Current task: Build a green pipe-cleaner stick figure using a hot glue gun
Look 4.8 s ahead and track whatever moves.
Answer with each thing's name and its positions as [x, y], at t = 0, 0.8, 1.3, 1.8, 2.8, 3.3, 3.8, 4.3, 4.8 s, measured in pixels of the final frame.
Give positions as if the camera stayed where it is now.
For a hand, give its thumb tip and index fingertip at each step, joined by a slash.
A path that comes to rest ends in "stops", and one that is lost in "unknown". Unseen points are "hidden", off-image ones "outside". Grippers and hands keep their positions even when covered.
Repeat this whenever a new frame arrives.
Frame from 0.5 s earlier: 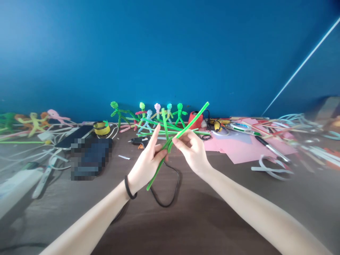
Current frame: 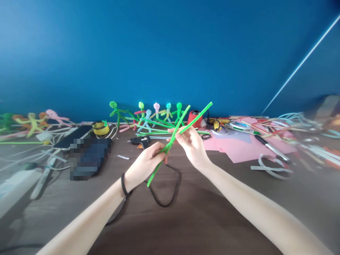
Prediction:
bunch of green pipe cleaners: [170, 144] [168, 145] [162, 149] [162, 153] [159, 152] [160, 153] stops
left hand: [165, 154]/[167, 156] [166, 150]/[166, 155] [163, 150]/[159, 157] [161, 153]/[159, 160] [159, 155]/[156, 159] [159, 156]/[156, 161] [160, 156]/[158, 161] stops
right hand: [179, 134]/[179, 135] [173, 136]/[180, 140] [169, 152]/[161, 148] [171, 154]/[164, 155] [170, 154]/[163, 153] [172, 151]/[167, 152] [171, 156]/[166, 157] stops

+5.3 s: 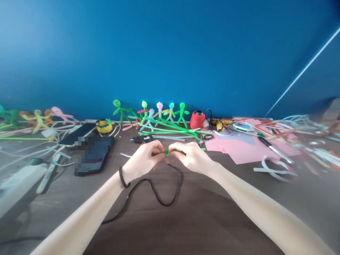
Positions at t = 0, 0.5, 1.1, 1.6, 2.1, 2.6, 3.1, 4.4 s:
bunch of green pipe cleaners: [166, 152] [168, 149] [169, 151] [171, 155] [173, 154] [172, 153] [175, 159] [171, 161]
left hand: [168, 156]/[164, 156] [169, 150]/[166, 153] [168, 151]/[167, 153] [167, 154]/[168, 155] [169, 153]/[169, 155] [168, 151]/[168, 156] [164, 149]/[166, 155] [166, 147]/[167, 150]
right hand: [172, 153]/[169, 154] [170, 148]/[170, 151] [171, 149]/[172, 152] [171, 153]/[175, 158] [174, 154]/[179, 158] [171, 152]/[176, 161] [170, 147]/[173, 159] [167, 149]/[169, 161]

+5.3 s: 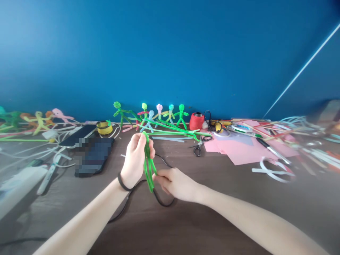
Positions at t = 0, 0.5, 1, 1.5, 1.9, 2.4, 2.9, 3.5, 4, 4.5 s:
bunch of green pipe cleaners: [148, 162] [156, 166] [156, 172] [159, 173] [161, 173] [162, 176] [161, 177] [163, 172] [164, 170] [158, 172]
left hand: [147, 133]/[145, 140] [169, 147]/[165, 155] [171, 150]/[170, 161] [172, 153]/[176, 162] [174, 155]/[175, 164] [176, 156]/[180, 164] [174, 156]/[173, 165] [174, 156]/[172, 163] [173, 155]/[174, 164] [167, 155]/[167, 161]
right hand: [156, 181]/[160, 192] [169, 150]/[166, 149] [172, 149]/[176, 152] [174, 144]/[178, 148] [172, 153]/[171, 152] [173, 149]/[176, 151] [172, 152]/[170, 154] [173, 151]/[168, 151] [172, 154]/[169, 155] [176, 148]/[173, 145]

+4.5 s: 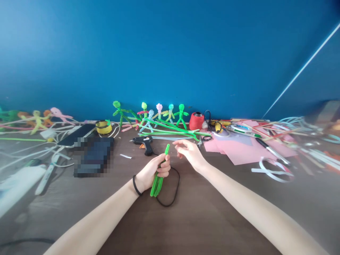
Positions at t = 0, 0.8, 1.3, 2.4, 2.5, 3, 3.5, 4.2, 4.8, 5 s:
bunch of green pipe cleaners: [159, 172] [161, 172] [160, 172] [159, 171] [156, 167] [150, 160] [151, 161] stops
single green pipe cleaner: hidden hidden [179, 131] [189, 150] [191, 151] [195, 159] [199, 161] [200, 160] stops
left hand: [168, 154]/[168, 161] [167, 157]/[171, 159] [168, 156]/[168, 159] [168, 156]/[168, 159] [165, 152]/[166, 157] [157, 146]/[158, 148] [158, 146]/[154, 148] [162, 147]/[159, 152] [159, 145]/[158, 151] [159, 145]/[158, 150]
right hand: [177, 148]/[174, 144] [168, 135]/[167, 134] [172, 127]/[169, 127] [171, 146]/[172, 147] [173, 142]/[172, 143] [163, 148]/[162, 152] [162, 148]/[159, 155] [163, 151]/[165, 159] [161, 151]/[162, 154] [161, 151]/[163, 154]

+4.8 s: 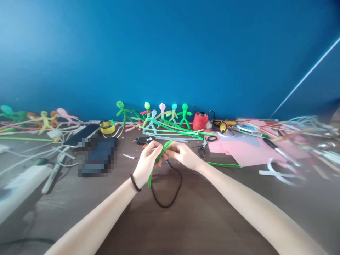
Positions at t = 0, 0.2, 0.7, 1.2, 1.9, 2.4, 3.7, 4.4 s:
left hand: [163, 146]/[162, 152] [163, 146]/[161, 151] [164, 147]/[161, 151] [165, 148]/[163, 151] [165, 150]/[162, 154] [167, 151]/[167, 153] [169, 153]/[166, 158] [168, 149]/[165, 150]

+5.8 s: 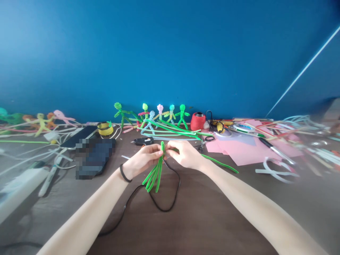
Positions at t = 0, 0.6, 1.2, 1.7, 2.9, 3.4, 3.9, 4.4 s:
bunch of green pipe cleaners: [158, 166] [155, 168] [153, 170] [154, 171] [165, 165] [165, 160] [167, 152] [161, 135]
single green pipe cleaner: [205, 156] [202, 151] [199, 144] [199, 143] [199, 141] [197, 141] [196, 135] [198, 139]
left hand: [165, 154]/[165, 152] [163, 153]/[162, 150] [161, 152]/[161, 148] [162, 152]/[161, 147] [168, 154]/[164, 148] [164, 152]/[164, 149] [162, 147]/[163, 147] [170, 148]/[167, 146]
right hand: [167, 151]/[164, 155] [167, 149]/[164, 152] [166, 149]/[164, 150] [166, 152]/[163, 152] [167, 148]/[166, 151] [166, 147]/[166, 151] [169, 145]/[170, 150] [170, 146]/[168, 149]

